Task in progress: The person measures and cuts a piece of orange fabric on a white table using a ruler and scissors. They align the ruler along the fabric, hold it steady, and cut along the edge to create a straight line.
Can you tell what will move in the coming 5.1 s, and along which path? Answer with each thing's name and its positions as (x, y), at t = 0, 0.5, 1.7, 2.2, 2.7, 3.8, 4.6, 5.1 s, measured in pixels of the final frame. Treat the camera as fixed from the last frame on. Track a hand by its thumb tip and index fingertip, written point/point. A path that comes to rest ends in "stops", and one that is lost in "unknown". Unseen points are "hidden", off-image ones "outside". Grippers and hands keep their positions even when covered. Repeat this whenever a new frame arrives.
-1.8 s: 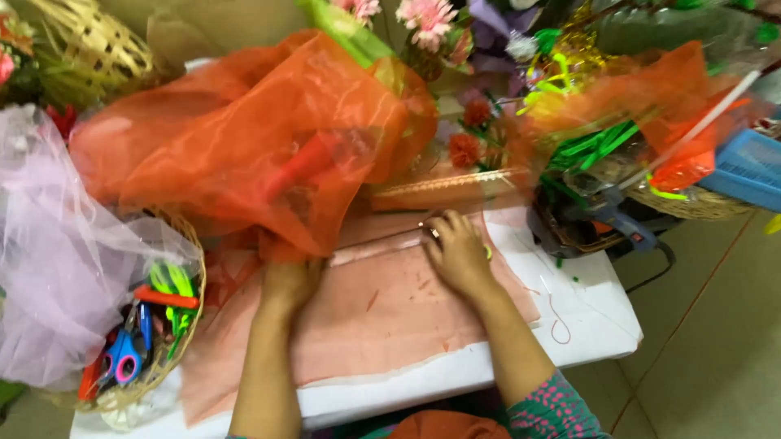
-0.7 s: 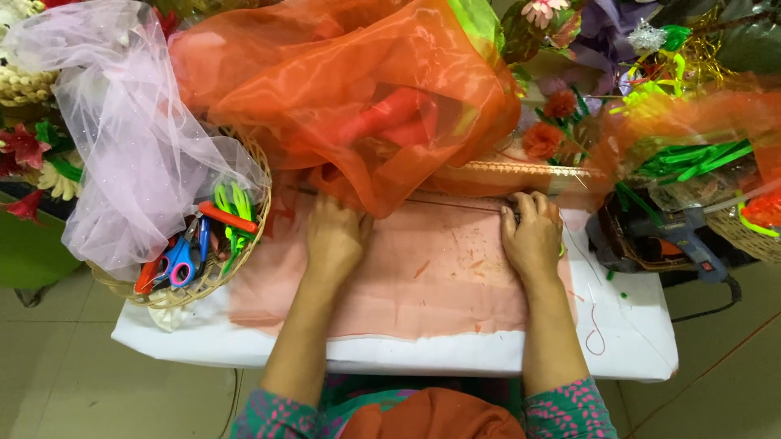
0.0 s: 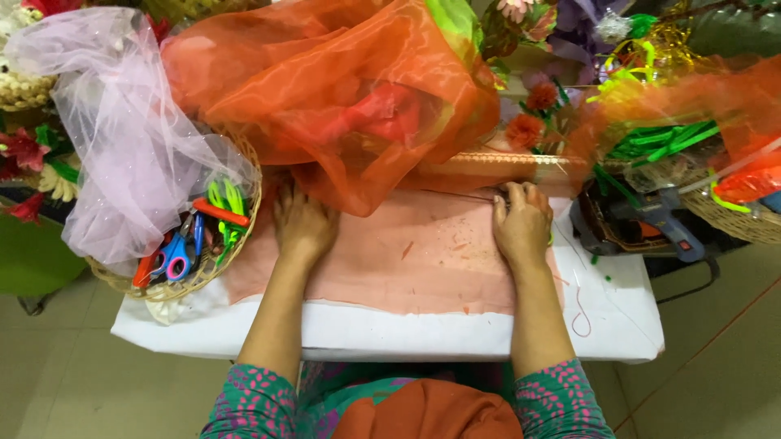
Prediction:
sheer orange fabric: (390, 229) (392, 229) (396, 241) (383, 244) (353, 240) (328, 236) (353, 237) (374, 234)
clear plastic ruler: (415, 187) (435, 197) (455, 244) stops
left hand: (336, 205)/(317, 183) (331, 206)/(311, 186) (357, 249)/(344, 220) (447, 333)/(449, 302) (482, 231)/(472, 241) (496, 205)/(480, 209) (441, 250)/(446, 229) (484, 306)/(500, 282)
right hand: (496, 201)/(505, 189) (485, 220)/(484, 206) (499, 278)/(506, 259) (533, 309)/(531, 307) (532, 261)/(530, 256) (367, 348)/(355, 310) (473, 324)/(475, 306) (488, 330)/(501, 291)

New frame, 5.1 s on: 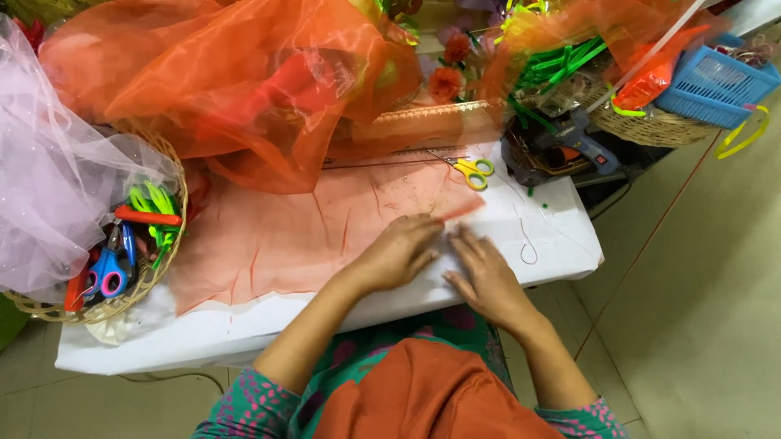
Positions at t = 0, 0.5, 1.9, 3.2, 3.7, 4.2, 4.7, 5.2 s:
sheer orange fabric: (317, 207) (315, 212) (329, 219) (295, 221) (296, 222) (304, 222) (302, 222) (309, 226)
clear plastic ruler: (378, 159) (378, 159) (378, 159) (378, 159) (378, 159) (378, 159) (378, 159) (364, 182)
yellow-handled scissors: (466, 168) (466, 168) (466, 168) (466, 168) (466, 168) (466, 168) (466, 168) (429, 183)
left hand: (436, 254)/(446, 228) (460, 284)/(473, 231) (295, 315)/(278, 290) (384, 221)/(393, 189) (391, 224)/(375, 182) (402, 266)/(373, 193) (392, 239)/(369, 197) (392, 256)/(396, 216)
right hand: (443, 275)/(449, 237) (378, 359)/(346, 350) (438, 287)/(436, 249) (408, 212)/(405, 200) (450, 193)/(384, 196) (527, 203)/(449, 196) (482, 202)/(478, 192) (435, 186)/(432, 171)

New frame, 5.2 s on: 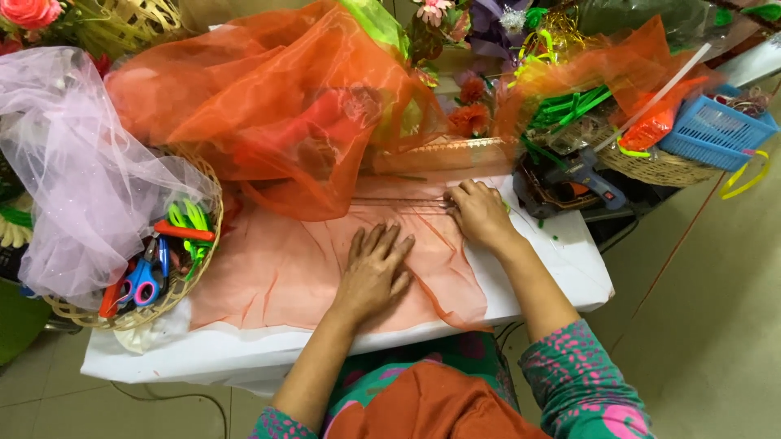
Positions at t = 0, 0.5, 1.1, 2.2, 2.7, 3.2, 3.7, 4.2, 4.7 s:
sheer orange fabric: (332, 244) (339, 237) (341, 240) (343, 239) (347, 236) (366, 238) (366, 227) (364, 233) (369, 234)
clear plastic ruler: (390, 204) (392, 178) (414, 190) (406, 183) (409, 180) (401, 182) (395, 181) (387, 194) (384, 276)
yellow-handled scissors: (449, 207) (499, 209) (463, 204) (449, 182) (444, 181) (440, 180) (436, 180) (445, 195) (455, 211)
left hand: (409, 277)/(415, 239) (423, 287)/(419, 239) (424, 285)/(419, 237) (427, 285)/(421, 234) (427, 267)/(419, 220) (345, 214)/(336, 199) (347, 181)/(340, 181) (348, 206)/(332, 212) (350, 234)/(343, 207)
right hand: (451, 212)/(449, 198) (430, 187)/(428, 181) (471, 211)/(472, 204) (443, 201)/(443, 174) (463, 219)/(457, 200) (465, 200)/(465, 185) (449, 185)/(441, 179) (460, 197)/(454, 188) (461, 220)/(455, 207)

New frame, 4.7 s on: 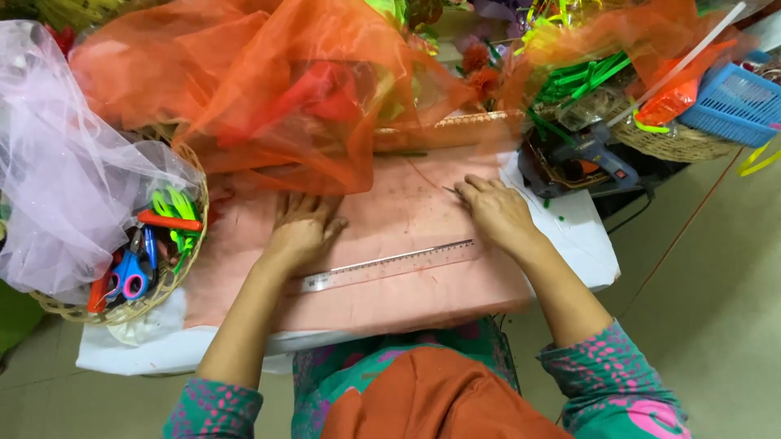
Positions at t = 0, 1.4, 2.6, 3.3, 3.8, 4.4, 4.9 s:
sheer orange fabric: (366, 219) (362, 215) (356, 222) (340, 221) (344, 222) (338, 221) (335, 221)
clear plastic ruler: (387, 266) (387, 266) (387, 266) (363, 269) (361, 270) stops
yellow-handled scissors: (456, 193) hidden (463, 169) (475, 184) (489, 190) (477, 192) (491, 185)
left hand: (346, 220)/(339, 191) (339, 197)/(319, 184) (312, 223)/(299, 199) (396, 296)/(393, 278) (433, 312)/(434, 286) (460, 307)/(455, 264) (458, 305)/(457, 252)
right hand: (463, 203)/(456, 189) (449, 187)/(441, 176) (463, 172)/(457, 160) (472, 198)/(475, 187) (482, 245)/(490, 233) (479, 202)/(480, 187) (490, 193)/(501, 178)

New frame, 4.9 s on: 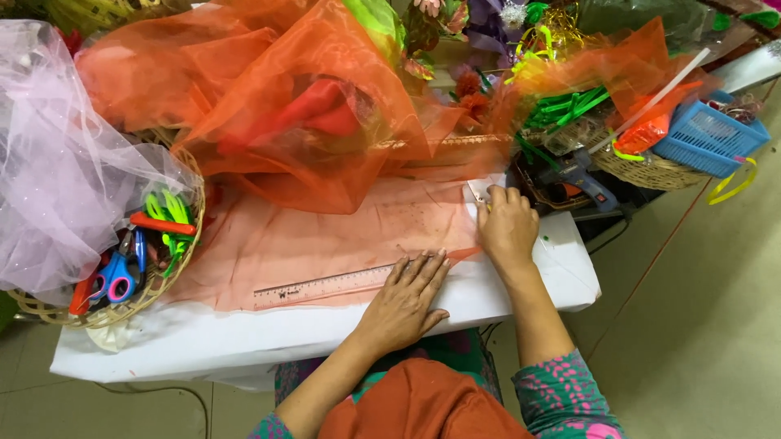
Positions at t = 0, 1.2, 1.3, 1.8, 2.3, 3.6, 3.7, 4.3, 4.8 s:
sheer orange fabric: (330, 229) (323, 230) (324, 230) (317, 227) (333, 234) (338, 237) (338, 236) (341, 242) (338, 250)
clear plastic ruler: (349, 280) (318, 332) (316, 327) (288, 268) (331, 308) (348, 318) (346, 318) (345, 321) (409, 250)
yellow-handled scissors: (481, 201) (490, 216) stops
left hand: (447, 316)/(448, 264) (394, 269)/(409, 239) (390, 265)/(407, 234) (386, 231)/(417, 198) (419, 276)/(440, 254) (406, 341)/(407, 303) (407, 346)/(408, 304) (238, 333)/(212, 312) (321, 346)/(304, 312)
right hand: (480, 208)/(491, 195) (418, 268)/(434, 245) (413, 266)/(431, 237) (335, 418)/(298, 405) (430, 320)/(428, 312) (442, 291)/(440, 273) (417, 302)/(415, 285) (420, 303)/(417, 296) (464, 278)/(457, 277)

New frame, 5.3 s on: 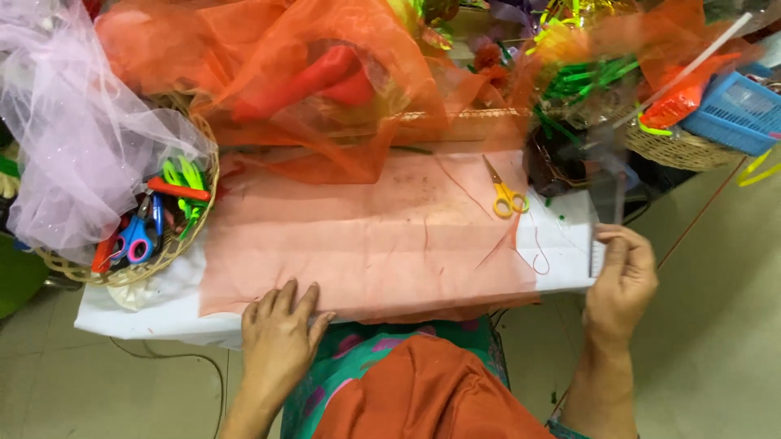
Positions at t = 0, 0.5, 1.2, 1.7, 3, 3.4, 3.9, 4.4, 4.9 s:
sheer orange fabric: (364, 219) (378, 211) (353, 210) (354, 209) (364, 213) (359, 208) (352, 213) (351, 215) (319, 219)
clear plastic ruler: (607, 195) (447, 188) (465, 153) (438, 146) (444, 192) (404, 252) (426, 216) (449, 195) (494, 203)
yellow-handled scissors: (503, 193) (503, 193) (522, 163) (518, 178) stops
left hand: (331, 316)/(313, 286) (363, 222)/(352, 183) (331, 217)/(310, 184) (335, 214)/(314, 184) (348, 201)/(329, 187) (334, 192)/(309, 190) (363, 240)/(354, 232) (474, 302)/(474, 269) (371, 226)/(353, 191)
right hand: (620, 237)/(603, 239) (485, 234)/(502, 216) (511, 188)/(509, 177) (485, 191)/(483, 187) (494, 253)/(474, 242) (472, 258)/(462, 235) (488, 239)/(478, 211) (491, 232)/(484, 210) (524, 259)/(539, 238)

